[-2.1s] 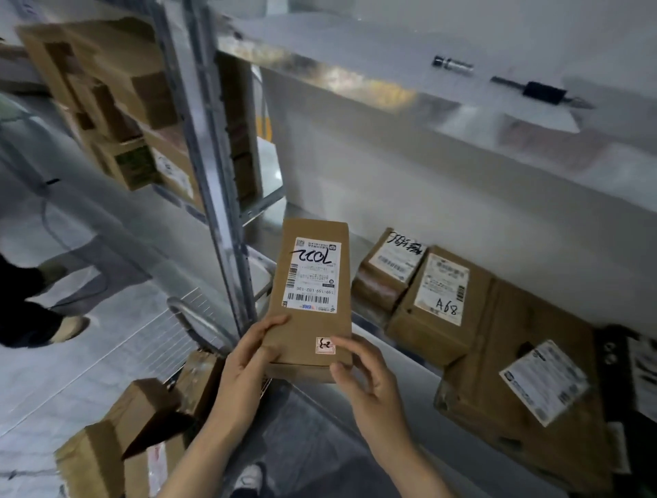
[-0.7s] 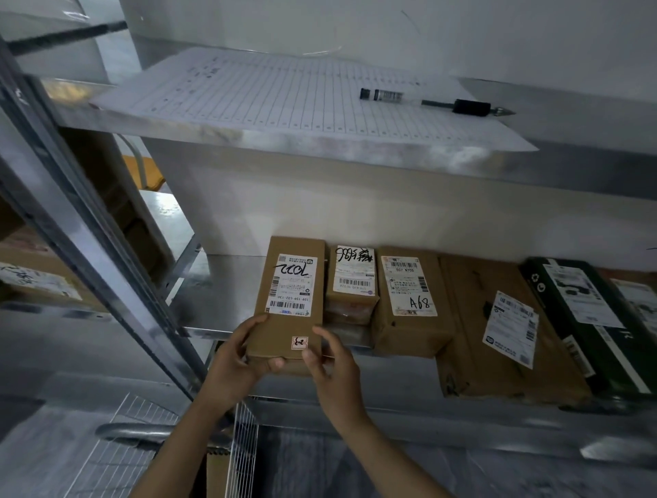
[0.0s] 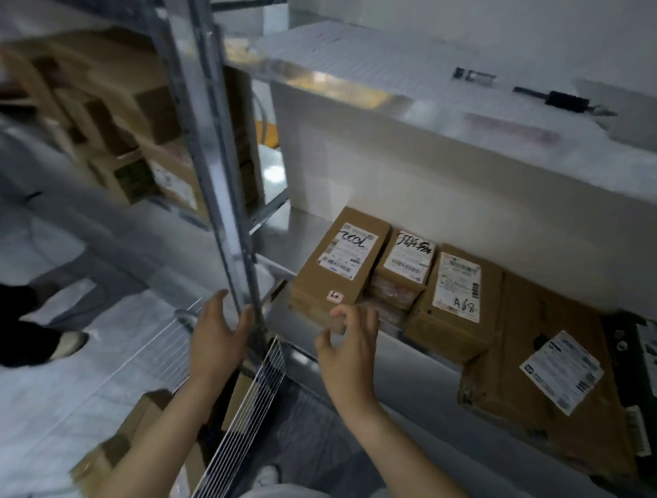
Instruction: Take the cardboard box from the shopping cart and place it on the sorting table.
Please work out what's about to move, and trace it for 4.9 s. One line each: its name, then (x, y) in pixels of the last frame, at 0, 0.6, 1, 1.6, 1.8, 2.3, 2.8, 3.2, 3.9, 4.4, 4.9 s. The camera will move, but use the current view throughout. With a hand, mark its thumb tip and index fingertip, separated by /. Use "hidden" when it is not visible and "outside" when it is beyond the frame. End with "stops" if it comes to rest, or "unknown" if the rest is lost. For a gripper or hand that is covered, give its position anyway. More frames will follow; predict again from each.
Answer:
cardboard box with white and red tape: (187, 475) (187, 475) (187, 475) (187, 475) (187, 475) (187, 475) (183, 473) (172, 468) (56, 413) outside (62, 409)
left hand: (252, 306)/(228, 289) outside outside outside outside (160, 492)/outside (162, 497)/outside (138, 484)/(146, 493) (1, 450)/(27, 469) (13, 461)/outside (121, 495)/outside
right hand: (325, 334)/(326, 319) (223, 486)/(214, 434) (176, 482)/(175, 430) (151, 485)/(154, 448) (169, 467)/(174, 438) (190, 439)/(197, 438) (188, 462)/(202, 436) (176, 443)/(183, 431) (99, 402)/(90, 384) outside/(5, 385) (61, 420)/(124, 403)

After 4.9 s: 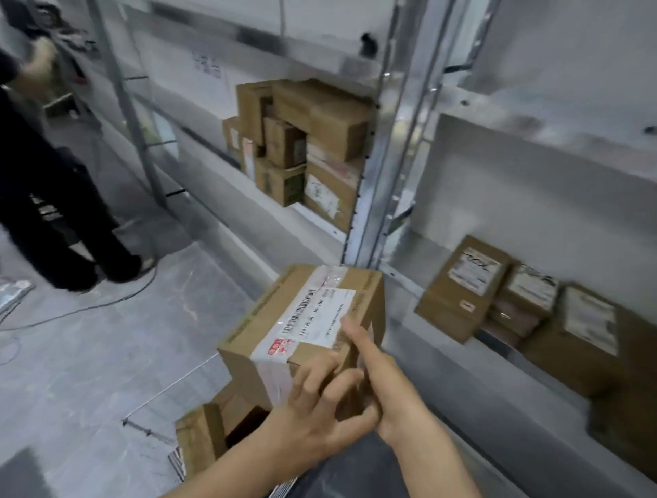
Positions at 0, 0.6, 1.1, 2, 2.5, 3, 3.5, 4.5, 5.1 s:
cardboard box with white and red tape: (305, 329) (629, 431) outside hidden hidden hidden hidden hidden hidden
left hand: (353, 394)/(371, 396) (597, 449)/(521, 340) outside unknown
right hand: (338, 324)/(330, 340) outside/(612, 416) outside unknown

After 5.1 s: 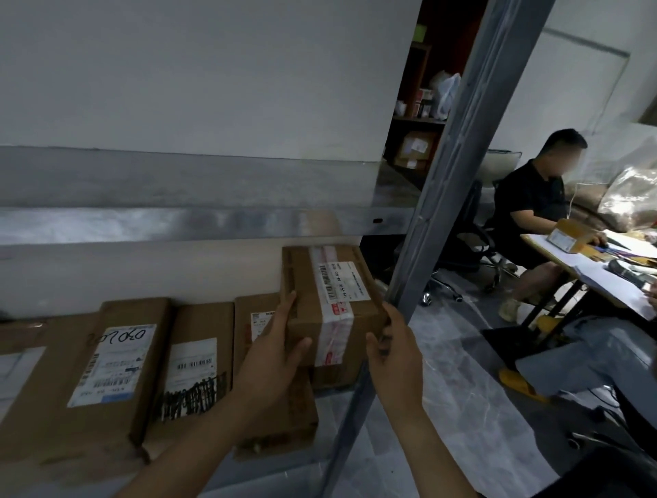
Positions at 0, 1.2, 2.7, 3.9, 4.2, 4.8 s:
cardboard box with white and red tape: (331, 308) (284, 316) stops
left hand: (313, 336)/(293, 285) outside unknown
right hand: (369, 332)/(383, 301) outside unknown

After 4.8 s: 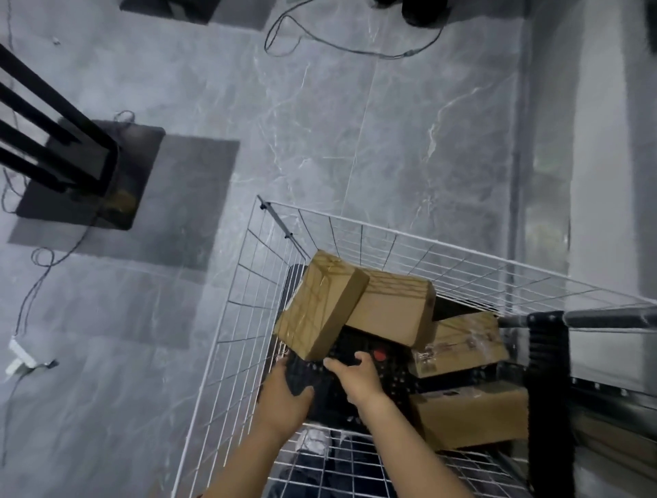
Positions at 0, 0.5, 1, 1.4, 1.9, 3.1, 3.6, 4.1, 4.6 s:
flat cardboard box with clear tape: (320, 305) (323, 303) (344, 349) (468, 388) hidden hidden hidden hidden hidden
left hand: (310, 389)/(291, 357) (314, 360)/(305, 344) (316, 372)/(279, 314) unknown
right hand: (322, 357)/(353, 352) (306, 338)/(328, 332) (355, 402)/(361, 372) unknown

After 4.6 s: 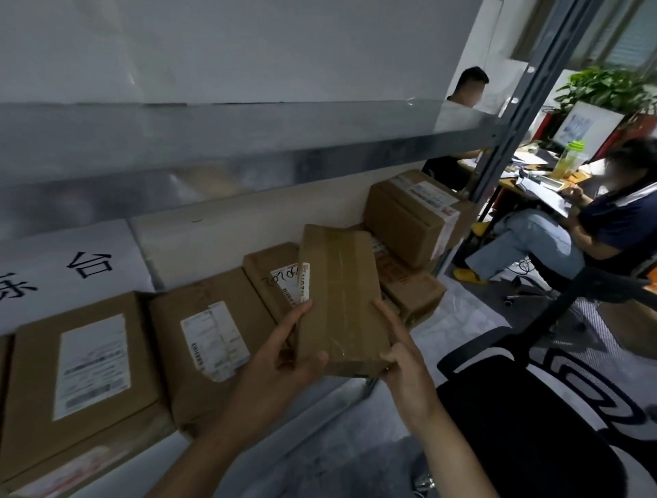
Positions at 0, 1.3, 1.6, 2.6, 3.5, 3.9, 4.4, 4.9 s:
flat cardboard box with clear tape: (341, 300) (395, 242) (395, 243) hidden hidden hidden hidden hidden
left hand: (330, 352)/(312, 298) (407, 273)/(382, 251) (392, 277)/(363, 256) unknown
right hand: (381, 351)/(371, 302) (427, 272)/(419, 258) (424, 268)/(419, 253) outside unknown

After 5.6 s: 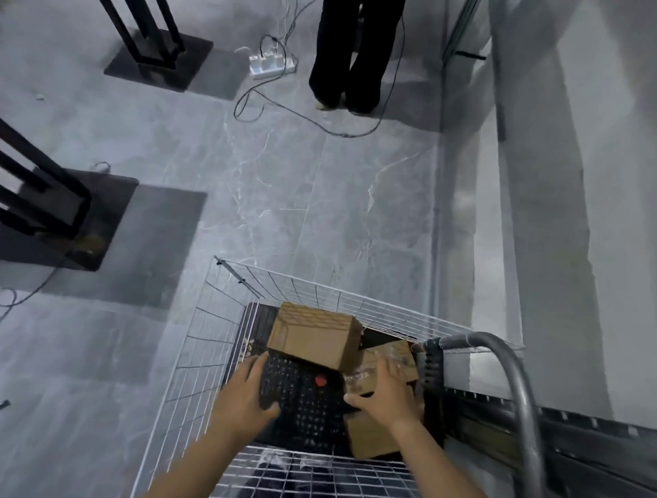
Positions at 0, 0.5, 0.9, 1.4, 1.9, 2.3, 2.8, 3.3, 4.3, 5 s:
long cardboard box with shipping label: (314, 336) (311, 336) (309, 337) (308, 354) (295, 368) (295, 362) (303, 330) (321, 253) hidden hidden
left hand: (284, 396)/(266, 344) (275, 384)/(263, 344) (276, 385)/(261, 348) (279, 390)/(264, 358) (294, 393)/(266, 389) (295, 376)/(285, 366) unknown
right hand: (345, 391)/(379, 345) (329, 359)/(345, 318) (318, 378)/(336, 326) (322, 382)/(341, 338) (306, 376)/(329, 347) (298, 362)/(315, 359) unknown

